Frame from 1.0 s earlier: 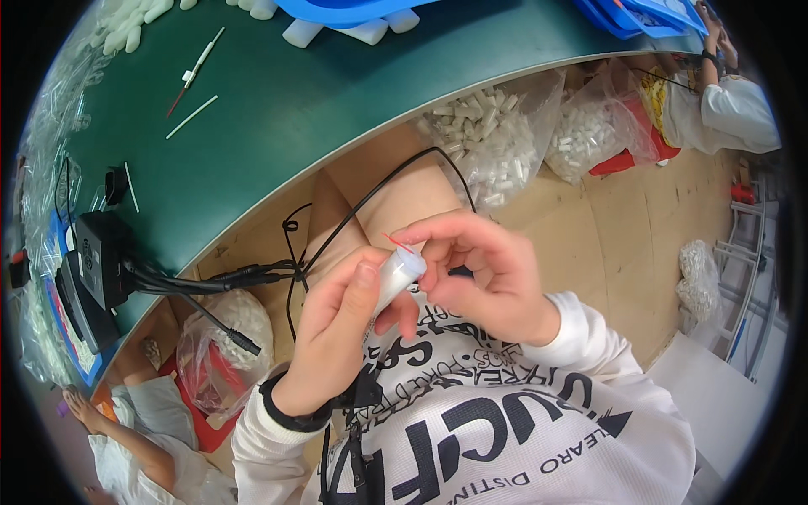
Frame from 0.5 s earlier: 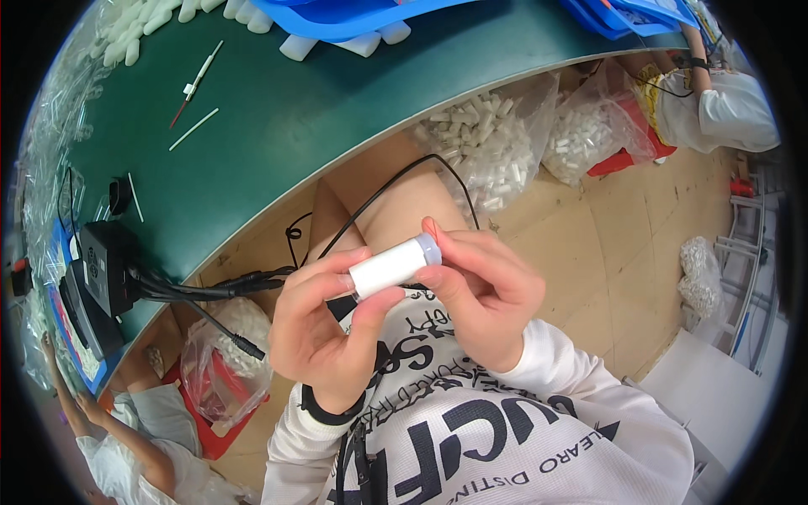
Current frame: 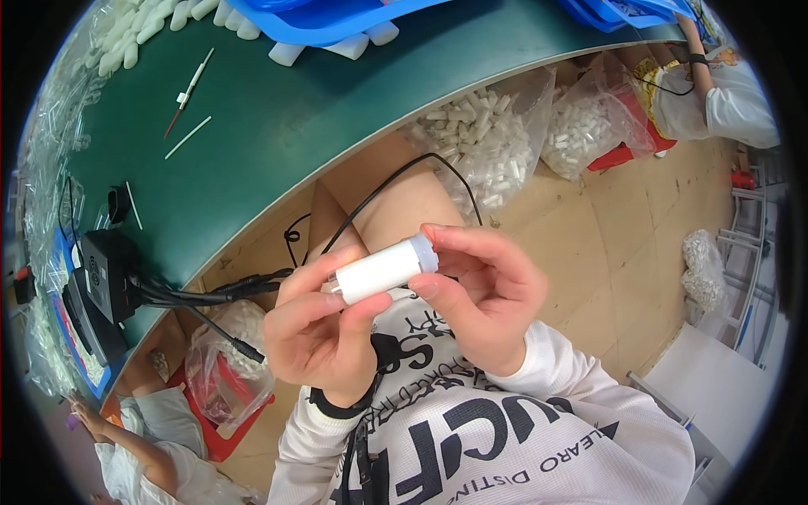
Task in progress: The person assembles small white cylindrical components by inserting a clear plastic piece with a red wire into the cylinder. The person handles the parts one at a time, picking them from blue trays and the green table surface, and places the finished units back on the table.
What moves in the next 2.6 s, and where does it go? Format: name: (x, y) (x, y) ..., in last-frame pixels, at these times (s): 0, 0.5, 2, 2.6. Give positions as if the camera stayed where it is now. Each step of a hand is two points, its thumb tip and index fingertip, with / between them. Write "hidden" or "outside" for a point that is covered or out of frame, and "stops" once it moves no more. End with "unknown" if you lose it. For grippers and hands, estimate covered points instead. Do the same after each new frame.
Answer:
white cylinder with clear cap and red wire: (385, 268) (375, 256) (386, 228) (406, 210)
left hand: (385, 292)/(325, 295) (365, 275)/(331, 275) (365, 248)/(337, 241) (388, 224)/(373, 220)
right hand: (416, 288)/(429, 225) (404, 272)/(417, 238) (412, 253)/(423, 200) (425, 233)/(434, 193)

